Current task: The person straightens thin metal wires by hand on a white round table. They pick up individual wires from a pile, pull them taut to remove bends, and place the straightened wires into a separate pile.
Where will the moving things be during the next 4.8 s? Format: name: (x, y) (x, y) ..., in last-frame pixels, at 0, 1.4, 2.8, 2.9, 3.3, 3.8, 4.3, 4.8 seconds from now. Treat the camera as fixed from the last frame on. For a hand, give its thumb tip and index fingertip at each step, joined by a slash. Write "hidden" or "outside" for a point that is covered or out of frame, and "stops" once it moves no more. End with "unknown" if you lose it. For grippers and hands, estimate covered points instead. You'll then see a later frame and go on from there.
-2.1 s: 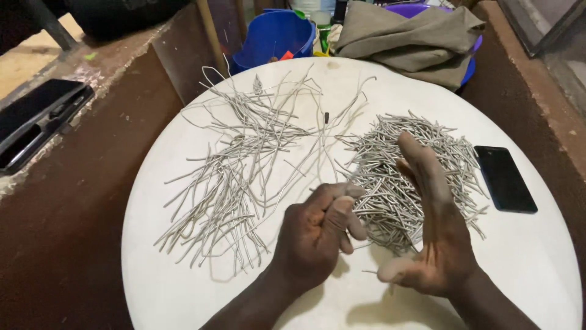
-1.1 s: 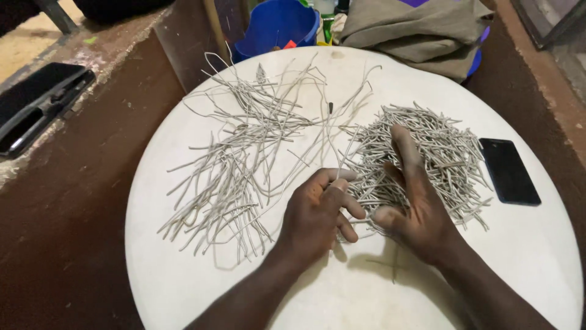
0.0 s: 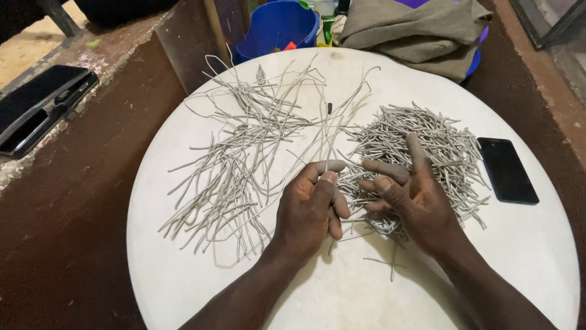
short grey metal wire: (327, 167) (366, 174) (390, 175) (398, 173) (362, 187) (360, 190) stops
left hand: (332, 174)/(346, 169) (355, 192)/(366, 185) (351, 192)/(357, 177) (347, 189)/(357, 169) (340, 191)/(353, 174) (338, 193)/(351, 177) (342, 194)/(352, 180) (342, 195)/(351, 182)
right hand: (382, 181)/(413, 132) (364, 200)/(367, 156) (435, 167)/(434, 167) (445, 167)/(446, 164) (383, 189)/(380, 181) (377, 196)/(373, 184) stops

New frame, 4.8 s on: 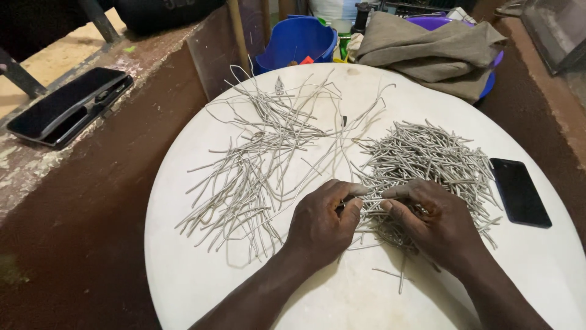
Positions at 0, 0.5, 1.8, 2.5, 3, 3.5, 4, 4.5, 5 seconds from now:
short grey metal wire: (374, 201) (418, 150) (379, 181) (380, 177) (381, 177) (382, 177) (390, 177) (395, 177) (391, 184)
left hand: (355, 202)/(365, 190) (298, 131)/(344, 109) (363, 172)/(372, 172) (364, 169)/(375, 173) (366, 169)/(375, 173) (363, 168)/(370, 165) (362, 172)/(370, 160) (368, 175)/(371, 160) (374, 186)/(374, 183)
right hand: (388, 207)/(385, 196) (437, 171)/(420, 174) (403, 191)/(395, 187) (402, 190)/(394, 186) (403, 191)/(395, 187) (405, 190)/(396, 185) (407, 187)/(402, 189) (415, 186)/(403, 182) (418, 190)/(409, 184)

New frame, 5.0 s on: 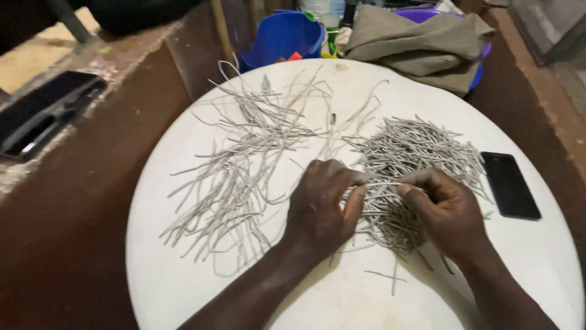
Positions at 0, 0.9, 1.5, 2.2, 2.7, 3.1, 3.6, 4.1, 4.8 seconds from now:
short grey metal wire: (381, 184) (382, 184) (381, 184) (380, 188) (375, 193) (361, 194) (393, 197) (374, 197) (388, 198)
left hand: (363, 188)/(363, 185) (364, 192)/(365, 183) (367, 189)/(364, 183) (366, 190)/(365, 187) (354, 203)/(360, 208) (357, 183)/(364, 191) (385, 207)/(373, 218) (370, 203)/(359, 213) (378, 205)/(364, 212)
right hand: (409, 188)/(400, 182) (407, 188)/(397, 183) (405, 186)/(393, 184) (396, 191)/(389, 189) (386, 195)/(381, 190) (365, 193)/(349, 209) (404, 193)/(401, 195) (387, 194)/(386, 207) (397, 193)/(397, 216)

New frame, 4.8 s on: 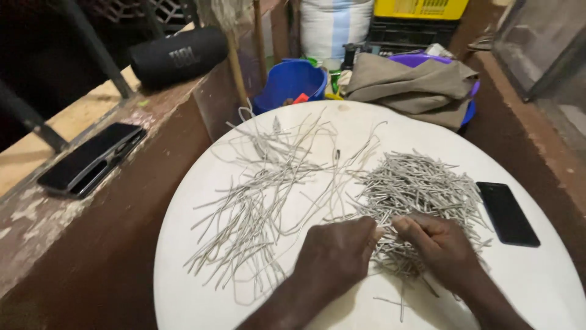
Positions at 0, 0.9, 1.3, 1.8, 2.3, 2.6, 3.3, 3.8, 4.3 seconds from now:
short grey metal wire: (387, 227) (381, 227) (390, 233) (404, 200) hidden hidden hidden hidden hidden
long bent wire strands with hooked end: (317, 204) (317, 204) (317, 204) (317, 204) (317, 204) (317, 204) (328, 208) (356, 223) (337, 237)
left hand: (377, 233)/(365, 240) (360, 240)/(362, 242) (381, 238)/(391, 254) (381, 250)/(375, 214) (381, 243)/(385, 241) (380, 243)/(381, 240) (321, 208)/(324, 207) (359, 233)/(345, 225) (279, 184)/(287, 179)
right hand: (396, 223)/(397, 244) (392, 227)/(402, 246) (397, 227)/(403, 253) (414, 212)/(398, 195) (426, 209)/(412, 195) (411, 224)/(399, 208) (366, 228)/(357, 215) (405, 209)/(395, 200) (378, 214)/(387, 228)

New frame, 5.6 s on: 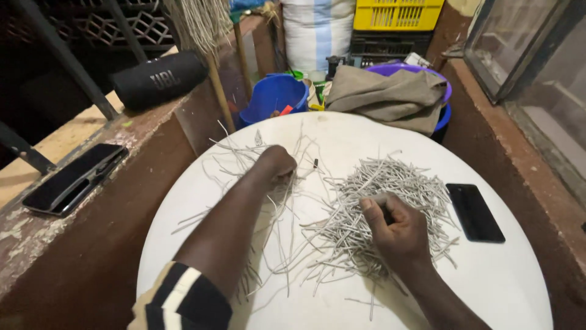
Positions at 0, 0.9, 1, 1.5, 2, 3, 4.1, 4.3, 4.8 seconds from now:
long bent wire strands with hooked end: (313, 236) (313, 236) (313, 236) (313, 236) (313, 236) (300, 240) (297, 246) (302, 246) (294, 232)
left hand: (288, 169)/(283, 175) (305, 134)/(302, 148) (308, 137)/(300, 148) (262, 173)/(262, 164) (274, 306)/(272, 291) (247, 298)/(256, 289) (221, 296)/(229, 277) (217, 292)/(223, 274) (198, 268)/(207, 230)
right hand: (365, 203)/(365, 219) (345, 215)/(345, 214) (344, 215)/(345, 215) (351, 215)/(351, 212) (353, 214)/(352, 219) (370, 174)/(364, 166) (395, 150)/(386, 182) (396, 159)/(402, 194) (403, 161)/(393, 153)

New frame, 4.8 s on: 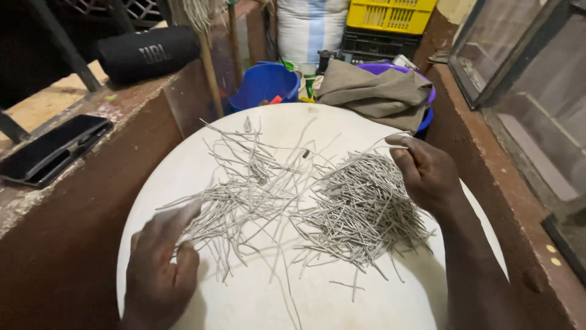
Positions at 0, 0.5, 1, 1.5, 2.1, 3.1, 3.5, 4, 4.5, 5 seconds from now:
long bent wire strands with hooked end: (286, 215) (281, 170) (254, 146) (235, 132) (312, 178) (313, 189) (313, 191) (330, 191) (320, 214) (304, 223)
left hand: (190, 245)/(201, 207) (286, 169)/(288, 170) (253, 149)/(256, 134) (237, 140)/(240, 123) (309, 189)/(308, 164) (306, 190)/(306, 194) (308, 193)/(306, 198) (314, 204)/(319, 198) (279, 192)/(286, 183) (277, 231)/(273, 243)
right hand: (395, 152)/(385, 144) (386, 164)/(396, 153) (407, 171)/(386, 184) (409, 183)/(387, 193) (359, 151)/(345, 145) (338, 183)/(331, 188) (348, 178)/(336, 181) (421, 155)/(411, 158) (444, 159)/(432, 161) (433, 157)/(426, 163)

